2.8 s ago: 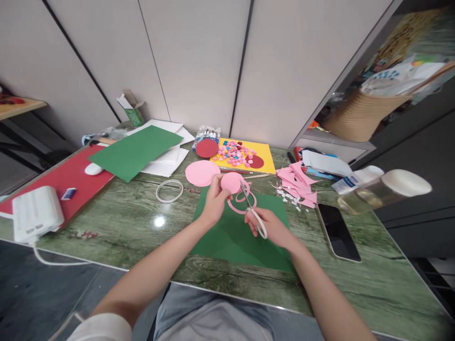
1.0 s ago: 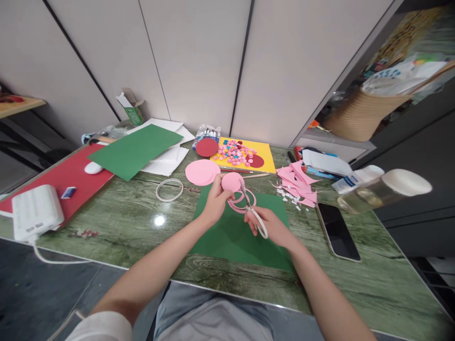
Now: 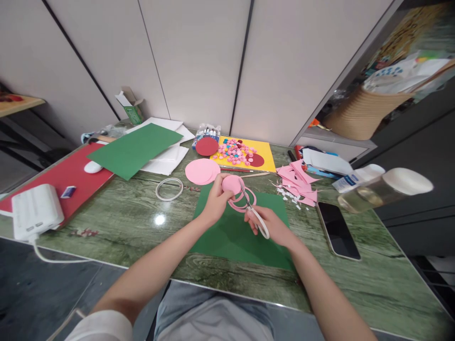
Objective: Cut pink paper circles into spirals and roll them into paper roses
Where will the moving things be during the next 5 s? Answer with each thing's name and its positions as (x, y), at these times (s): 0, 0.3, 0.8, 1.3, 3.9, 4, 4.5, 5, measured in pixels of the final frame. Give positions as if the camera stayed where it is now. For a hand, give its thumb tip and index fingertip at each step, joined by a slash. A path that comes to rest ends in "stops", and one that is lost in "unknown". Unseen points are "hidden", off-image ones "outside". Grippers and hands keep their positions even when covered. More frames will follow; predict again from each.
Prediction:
pink paper circle with spiral strip: (235, 189) (235, 187) (235, 186) (235, 187) (236, 184) (242, 185) (240, 179) (239, 180)
left hand: (232, 193)/(233, 181) (231, 192)/(230, 178) (231, 189)/(229, 178) (233, 193)/(232, 180) (274, 228)/(269, 227) (255, 191)/(246, 185) (237, 180)/(232, 169) (237, 181)/(233, 166)

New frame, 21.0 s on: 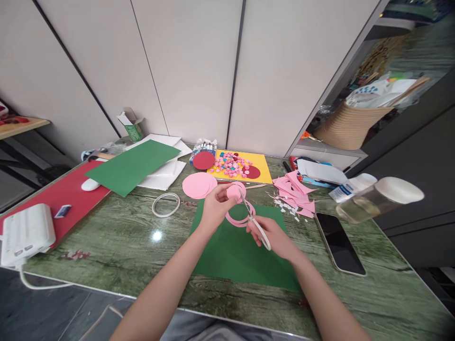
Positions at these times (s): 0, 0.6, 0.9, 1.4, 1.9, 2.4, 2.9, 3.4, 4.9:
left hand: (239, 198)/(236, 187) (236, 196)/(234, 187) (234, 195)/(231, 186) (240, 199)/(237, 188) (235, 195)/(232, 186) (234, 193)/(231, 186) (238, 197)/(234, 187) (232, 194)/(228, 184) (230, 193)/(231, 185)

